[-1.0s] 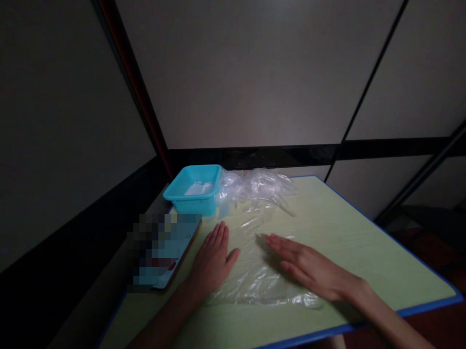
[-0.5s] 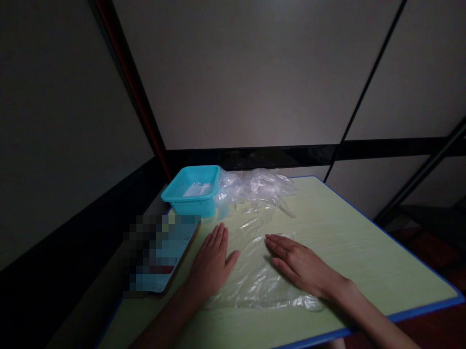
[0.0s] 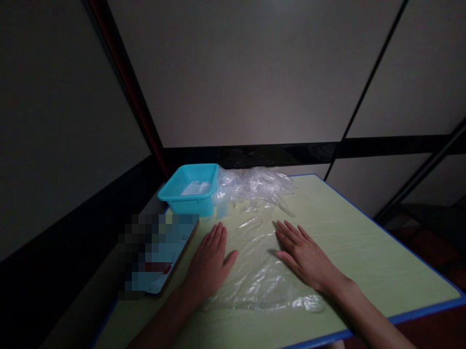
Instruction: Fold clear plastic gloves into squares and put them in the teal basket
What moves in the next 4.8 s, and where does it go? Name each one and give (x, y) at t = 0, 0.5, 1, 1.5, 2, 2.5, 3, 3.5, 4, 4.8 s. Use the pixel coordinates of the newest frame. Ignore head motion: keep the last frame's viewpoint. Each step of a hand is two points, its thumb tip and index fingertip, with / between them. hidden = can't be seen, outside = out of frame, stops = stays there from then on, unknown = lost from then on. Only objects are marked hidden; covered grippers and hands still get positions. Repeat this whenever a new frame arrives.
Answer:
clear plastic glove: (255, 268) (255, 269) (266, 269) (266, 265) (261, 269) (263, 263) (264, 265) (264, 265) (256, 263) (263, 272)
left hand: (235, 252)/(226, 231) (235, 252)/(225, 231) (259, 256)/(250, 229) (295, 263)/(283, 235) (244, 261)/(243, 237) (243, 260)/(237, 235) stops

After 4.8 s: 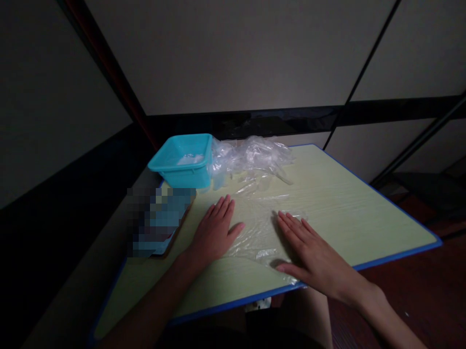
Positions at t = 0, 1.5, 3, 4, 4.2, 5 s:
clear plastic glove: (261, 233) (274, 232) (265, 236) hidden hidden (265, 240)
left hand: (241, 225)/(235, 203) (271, 237)/(263, 205) (244, 251)/(243, 216) unknown
right hand: (280, 267)/(277, 219) (294, 279)/(288, 218) (295, 280)/(289, 219) unknown

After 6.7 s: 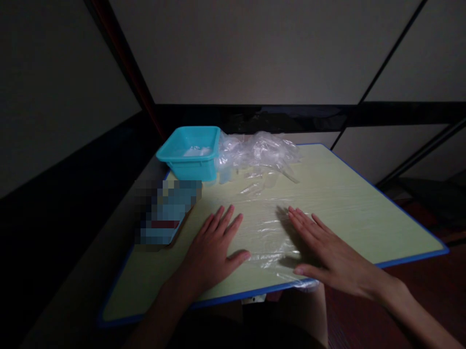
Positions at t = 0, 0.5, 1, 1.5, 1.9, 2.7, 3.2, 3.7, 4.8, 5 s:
left hand: (246, 252)/(243, 217) (246, 253)/(243, 217) (245, 255)/(241, 216) (237, 253)/(227, 212) (310, 265)/(289, 214) (259, 253)/(248, 219) (236, 248)/(224, 219) (312, 266)/(285, 220) (211, 271)/(216, 259) (210, 263)/(212, 270)

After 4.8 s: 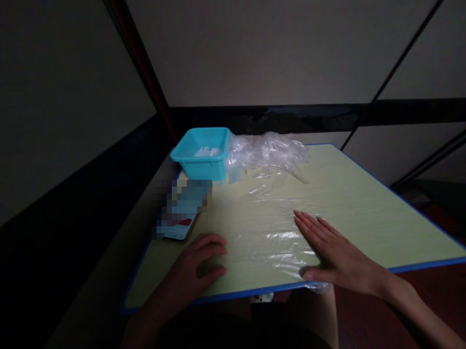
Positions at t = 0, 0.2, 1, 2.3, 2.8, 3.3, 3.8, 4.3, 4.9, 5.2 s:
left hand: (222, 267)/(227, 255) (221, 259)/(224, 266) (222, 257)/(229, 265) (222, 257)/(228, 266) (217, 251)/(217, 266) (221, 257)/(230, 251) (212, 260)/(223, 261) (210, 260)/(221, 261) (206, 258)/(219, 257) (192, 254)/(200, 252)

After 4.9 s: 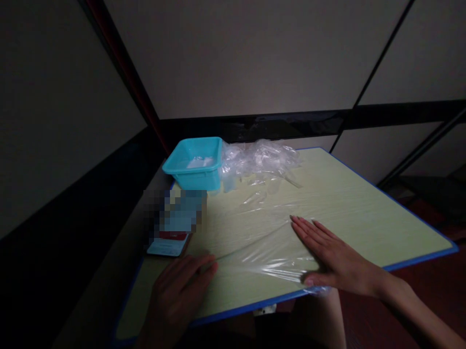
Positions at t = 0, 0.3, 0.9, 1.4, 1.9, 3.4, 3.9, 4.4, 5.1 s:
clear plastic glove: (269, 246) (273, 247) (281, 249) (280, 249) (281, 247) (272, 238) (272, 235) (270, 233) (269, 226)
left hand: (204, 273)/(218, 271) (189, 271)/(198, 268) (284, 251)/(280, 222) (261, 260)/(264, 225) (255, 274)/(257, 225) (223, 215)/(231, 208) (226, 202)/(231, 207) (235, 200)/(232, 204) (226, 193)/(230, 197)

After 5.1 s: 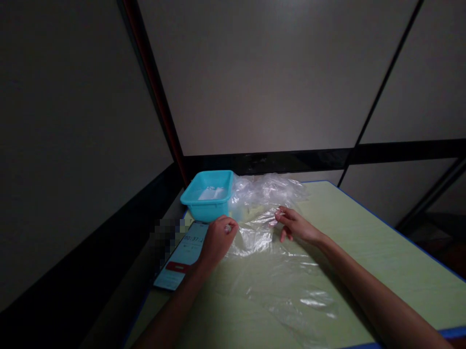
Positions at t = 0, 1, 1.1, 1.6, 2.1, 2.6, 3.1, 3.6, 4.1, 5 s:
clear plastic glove: (277, 267) (279, 221) (277, 236) (281, 271) (275, 264) (272, 265) (277, 269) stops
left hand: (235, 226)/(239, 231) (244, 231)/(248, 237) (240, 262)/(245, 267) (236, 305)/(247, 303) (234, 302)/(243, 276) (231, 298)/(239, 269) (240, 308)/(250, 280) (240, 310)/(251, 283) (231, 296)/(237, 268) outside/(278, 289)
right hand: (273, 214)/(278, 220) (318, 227)/(310, 228) (315, 271)/(303, 270) (303, 346)/outside (292, 277)/(282, 262) (288, 309)/(275, 275) outside/(287, 289) (296, 289)/(292, 251) (295, 272)/(291, 244) outside/(270, 284)

